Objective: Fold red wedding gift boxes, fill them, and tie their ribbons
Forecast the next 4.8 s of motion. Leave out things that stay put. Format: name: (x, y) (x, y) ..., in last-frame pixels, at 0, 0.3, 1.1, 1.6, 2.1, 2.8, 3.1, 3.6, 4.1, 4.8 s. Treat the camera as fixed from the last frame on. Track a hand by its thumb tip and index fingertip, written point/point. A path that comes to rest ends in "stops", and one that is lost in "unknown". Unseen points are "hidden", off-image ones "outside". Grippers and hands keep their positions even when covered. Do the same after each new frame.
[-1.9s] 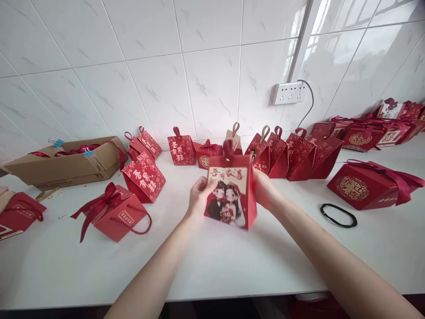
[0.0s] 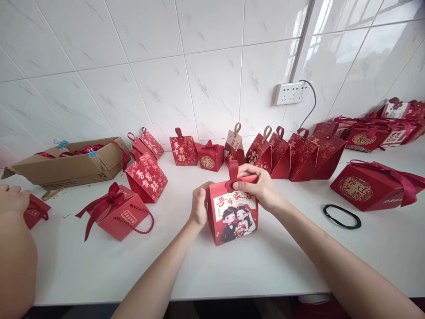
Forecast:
red triangular gift box with cartoon bride and groom: (233, 211) (243, 245) (228, 200) (229, 205) stops
left hand: (206, 183)/(219, 193) (244, 212)/(248, 210) (223, 184)/(215, 182) (231, 187)/(215, 183) (228, 184)/(217, 186) (223, 182)/(218, 186) (224, 182)/(218, 187) (223, 184)/(216, 177) (225, 173)/(221, 179) (224, 177)/(222, 179)
right hand: (232, 186)/(236, 180) (244, 190)/(240, 188) (233, 171)/(234, 176) (227, 180)/(233, 180) (232, 180)/(233, 180) (232, 180)/(232, 179) (232, 177)/(231, 178) (233, 179)/(229, 182) (231, 179)/(226, 178) (231, 182)/(231, 184)

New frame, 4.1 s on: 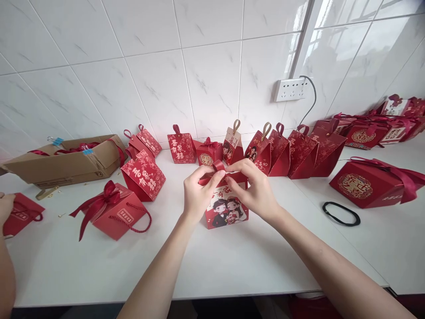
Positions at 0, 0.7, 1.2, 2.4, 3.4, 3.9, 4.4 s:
left hand: (223, 170)/(220, 176) (223, 174)/(221, 176) (224, 177)/(219, 175) (221, 179)/(219, 178) (222, 182)/(220, 185) (223, 182)/(220, 185) (224, 186)/(220, 188)

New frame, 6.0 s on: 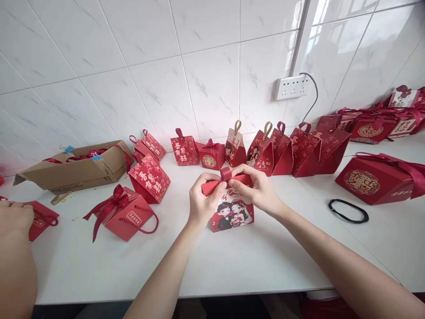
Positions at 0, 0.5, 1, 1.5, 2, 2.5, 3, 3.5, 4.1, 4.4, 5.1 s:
left hand: (224, 182)/(220, 181) (224, 182)/(223, 182) (226, 184)/(222, 186) (225, 184)/(221, 186) (224, 183)/(221, 190) (225, 184)/(220, 189) (224, 183)/(220, 190) (225, 185)/(220, 188) (224, 186)/(218, 190) stops

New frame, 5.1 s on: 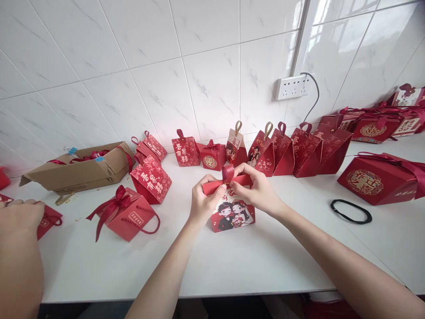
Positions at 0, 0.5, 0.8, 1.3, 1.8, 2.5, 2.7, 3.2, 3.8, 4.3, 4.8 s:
red triangular gift box with cartoon bride and groom: (230, 206) (231, 207) (231, 207) (231, 207) (231, 207) (231, 207) (231, 207) (232, 206) (232, 207) (236, 217) (246, 239)
left hand: (224, 184)/(217, 191) (226, 185)/(218, 191) (225, 186)/(218, 192) (225, 185)/(218, 192) (226, 183)/(220, 191) (226, 185)/(222, 189) (226, 185)/(222, 191) (228, 184)/(226, 188) (230, 185)/(223, 192) (206, 172)/(225, 183) (237, 193)/(238, 197)
right hand: (230, 183)/(234, 181) (230, 184)/(234, 182) (230, 184)/(234, 183) (230, 184)/(233, 182) (230, 184)/(234, 181) (229, 182)/(229, 184) (229, 181)/(229, 184) (230, 179)/(230, 185) (232, 175)/(229, 182) (235, 174)/(235, 182) (240, 170)/(237, 172)

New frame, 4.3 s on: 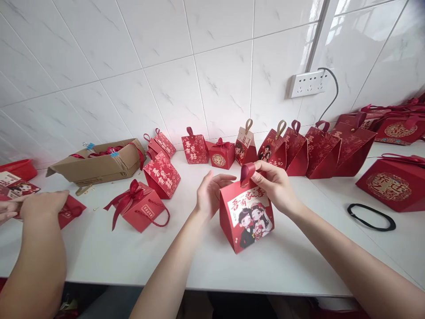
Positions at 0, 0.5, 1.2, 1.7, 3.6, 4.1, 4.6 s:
red triangular gift box with cartoon bride and groom: (246, 214) (256, 237) (234, 194) (240, 188) hidden hidden hidden
left hand: (217, 169)/(235, 181) (248, 190)/(248, 196) (221, 172)/(220, 177) (204, 168)/(222, 174) unknown
right hand: (246, 171)/(247, 180) (252, 167)/(248, 170) (239, 173)/(237, 174) (249, 166)/(240, 174) unknown

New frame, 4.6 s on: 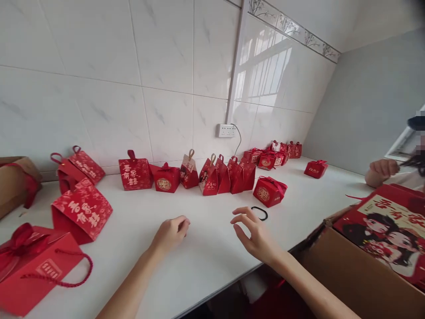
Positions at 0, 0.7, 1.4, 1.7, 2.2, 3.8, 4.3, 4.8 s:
small red gift box with gold emblem and ribbon bow: (165, 179) (165, 179) (165, 182) (164, 183) (187, 199) (185, 208) (177, 201) (177, 200)
left hand: (186, 221)/(187, 230) (182, 223)/(181, 231) (180, 219)/(181, 227) (152, 206)/(152, 201) (151, 207)/(163, 198) (188, 228)/(163, 192) (184, 218)/(160, 195) (181, 216)/(162, 192)
right hand: (235, 224)/(230, 224) (165, 187)/(160, 181) (162, 188)/(173, 167) (167, 180)/(169, 177) (200, 193)/(190, 189) unknown

